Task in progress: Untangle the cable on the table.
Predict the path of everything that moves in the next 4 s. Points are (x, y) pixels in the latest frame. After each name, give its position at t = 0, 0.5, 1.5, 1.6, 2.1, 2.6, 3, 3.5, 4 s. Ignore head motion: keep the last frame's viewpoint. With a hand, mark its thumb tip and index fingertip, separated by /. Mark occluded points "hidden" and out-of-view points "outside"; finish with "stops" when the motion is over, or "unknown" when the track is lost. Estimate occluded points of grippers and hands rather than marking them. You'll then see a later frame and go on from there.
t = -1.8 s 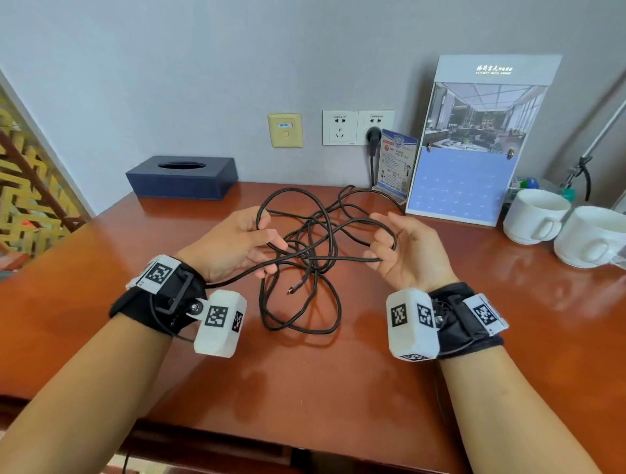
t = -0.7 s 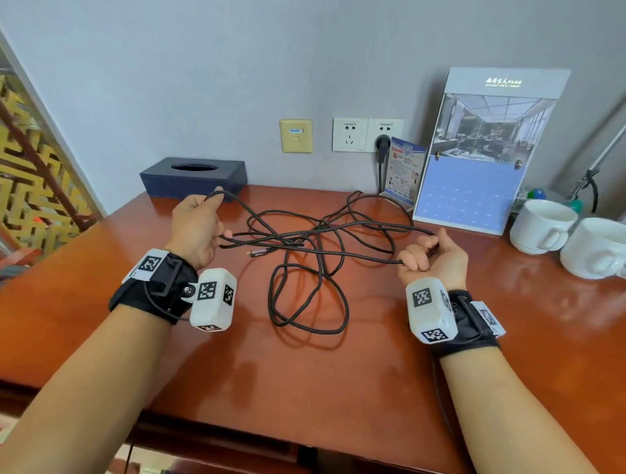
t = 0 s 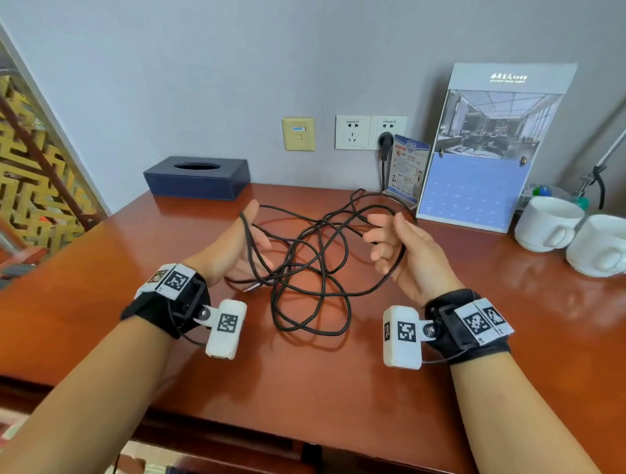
long black cable: (313, 262) (318, 269) (320, 265) (322, 264) (324, 269) (314, 256) (315, 253) (331, 252) (330, 246)
left hand: (253, 199)/(268, 247) (290, 282)/(286, 281) (258, 202)/(275, 212) (268, 209)/(293, 216) (273, 266)/(279, 251) (179, 199)/(179, 200) (191, 171)/(192, 161) (306, 202)/(314, 197) (319, 267)/(341, 263)
right hand: (397, 215)/(370, 217) (382, 222)/(358, 232) (390, 223)/(372, 241) (391, 224)/(371, 241) (386, 225)/(369, 244) (407, 225)/(387, 240) (410, 223)/(386, 233) (404, 240)/(391, 232) (389, 218)/(386, 193)

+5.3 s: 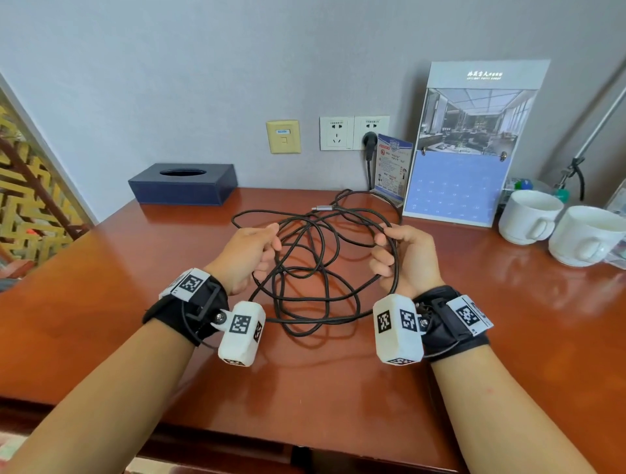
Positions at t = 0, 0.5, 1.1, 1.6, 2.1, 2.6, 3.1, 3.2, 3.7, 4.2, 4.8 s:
long black cable: (315, 264) (316, 279) (315, 276) (311, 255) (313, 251) (307, 256) (311, 261) (312, 262) (308, 266) (299, 271) (271, 257)
left hand: (275, 224)/(276, 247) (324, 255)/(336, 260) (324, 242)/(305, 263) (349, 288)/(320, 301) (244, 203)/(232, 223) (200, 212)/(196, 224) (239, 232)/(247, 219) (247, 235)/(257, 223) (307, 266)/(310, 250) (289, 304)/(281, 295) (231, 253)/(225, 247)
right hand: (381, 235)/(383, 232) (351, 235)/(356, 243) (355, 240)/(363, 242) (325, 254)/(352, 268) (443, 231)/(427, 229) (422, 221)/(414, 225) (357, 238)/(359, 260) (347, 250)/(353, 274) (320, 304)/(307, 294) (314, 289)/(317, 275) (354, 269)/(355, 249)

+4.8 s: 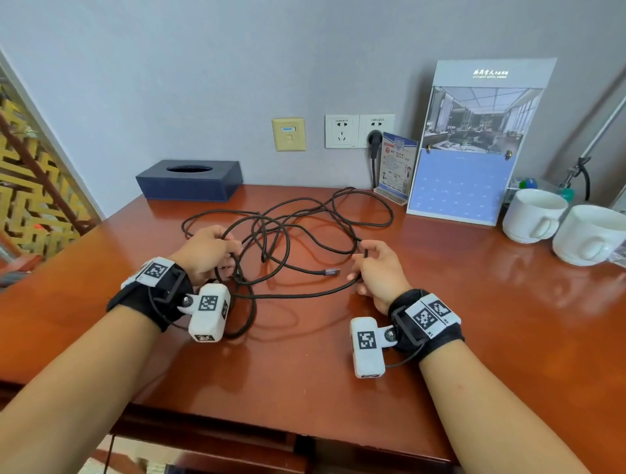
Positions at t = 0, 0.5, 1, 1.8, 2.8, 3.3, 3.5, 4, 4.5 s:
long black cable: (276, 252) (287, 254) (277, 253) (278, 253) (272, 235) (283, 234) (292, 237) (264, 241) (222, 248)
left hand: (236, 248)/(231, 242) (270, 232)/(265, 231) (233, 224)/(241, 227) (218, 227)/(225, 204) (247, 282)/(252, 283) (289, 236)/(281, 196) (286, 208)/(295, 216) (246, 201)/(227, 198) (294, 246)/(295, 212)
right hand: (358, 265)/(359, 245) (339, 263)/(335, 253) (335, 275)/(336, 280) (378, 210)/(369, 221) (357, 224)/(343, 234) (339, 238)/(329, 253) (347, 235)/(338, 240) (343, 239)/(340, 245) (332, 251)/(341, 255)

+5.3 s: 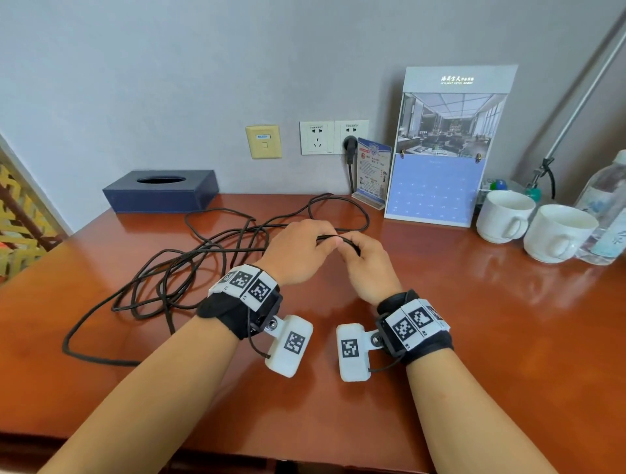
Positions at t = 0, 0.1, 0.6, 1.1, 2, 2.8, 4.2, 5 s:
long black cable: (201, 269) (199, 270) (207, 265) (195, 267) (196, 264) (204, 261) (238, 255) (242, 251)
left hand: (339, 238)/(338, 248) (339, 231)/(331, 244) (314, 224)/(323, 235) (333, 252)/(320, 265) (317, 231)/(300, 258) (316, 228)/(295, 252) (309, 227)/(295, 258) (310, 230)/(296, 256)
right hand: (339, 241)/(330, 244) (351, 235)/(342, 240) (374, 232)/(353, 238) (335, 247)/(331, 262) (364, 235)/(373, 204) (351, 222)/(338, 216) (320, 234)/(309, 232) (330, 231)/(323, 215)

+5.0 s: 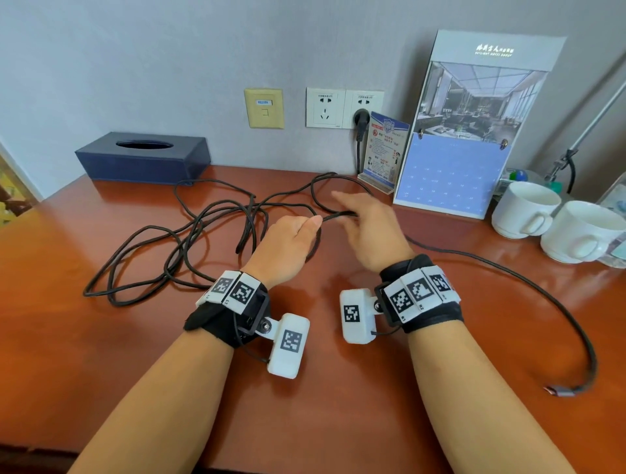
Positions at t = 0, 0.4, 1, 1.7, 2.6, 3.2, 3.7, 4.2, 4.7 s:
long black cable: (240, 235) (238, 232) (241, 229) (249, 226) (284, 225) (298, 222) (311, 234) (303, 222) (310, 222)
left hand: (319, 215)/(302, 244) (314, 211)/(291, 236) (311, 212)/(290, 241) (315, 212)/(292, 239) (309, 208)/(291, 236) (296, 206)/(273, 231) (316, 211)/(301, 243) (301, 209)/(276, 235) (305, 212)/(279, 237)
right hand: (340, 218)/(333, 198) (367, 204)/(361, 202) (363, 204)/(357, 199) (380, 202)/(371, 201) (344, 214)/(344, 186) (385, 200)/(379, 194) (316, 227)/(310, 225) (373, 206)/(368, 199) (374, 200)/(373, 210)

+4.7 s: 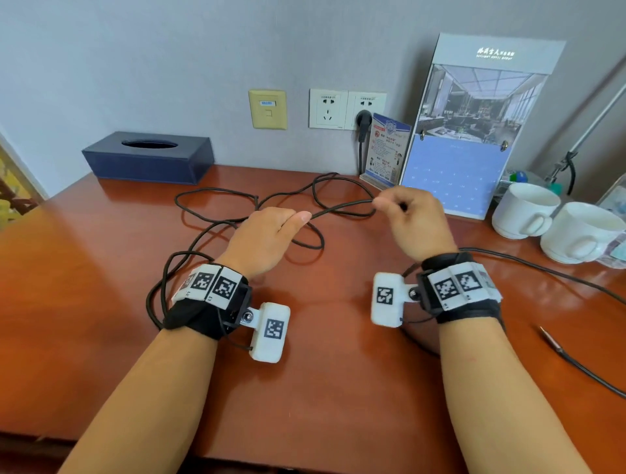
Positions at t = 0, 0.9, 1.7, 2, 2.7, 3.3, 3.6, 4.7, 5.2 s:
long black cable: (313, 220) (310, 219) (310, 209) (312, 217) (314, 214) (318, 217) (320, 220) (318, 231) (330, 224)
left hand: (308, 211)/(283, 234) (289, 197)/(264, 223) (283, 191)/(260, 220) (295, 193)/(274, 225) (298, 201)/(270, 228) (314, 205)/(298, 236) (318, 210)/(298, 238) (323, 230)/(324, 246) (316, 212)/(292, 242)
right hand: (376, 199)/(375, 209) (373, 202)/(371, 218) (393, 184)/(386, 197) (334, 212)/(320, 186) (384, 190)/(378, 192) (329, 211)/(319, 191) (320, 216)/(325, 227) (324, 217)/(337, 245) (341, 209)/(366, 234)

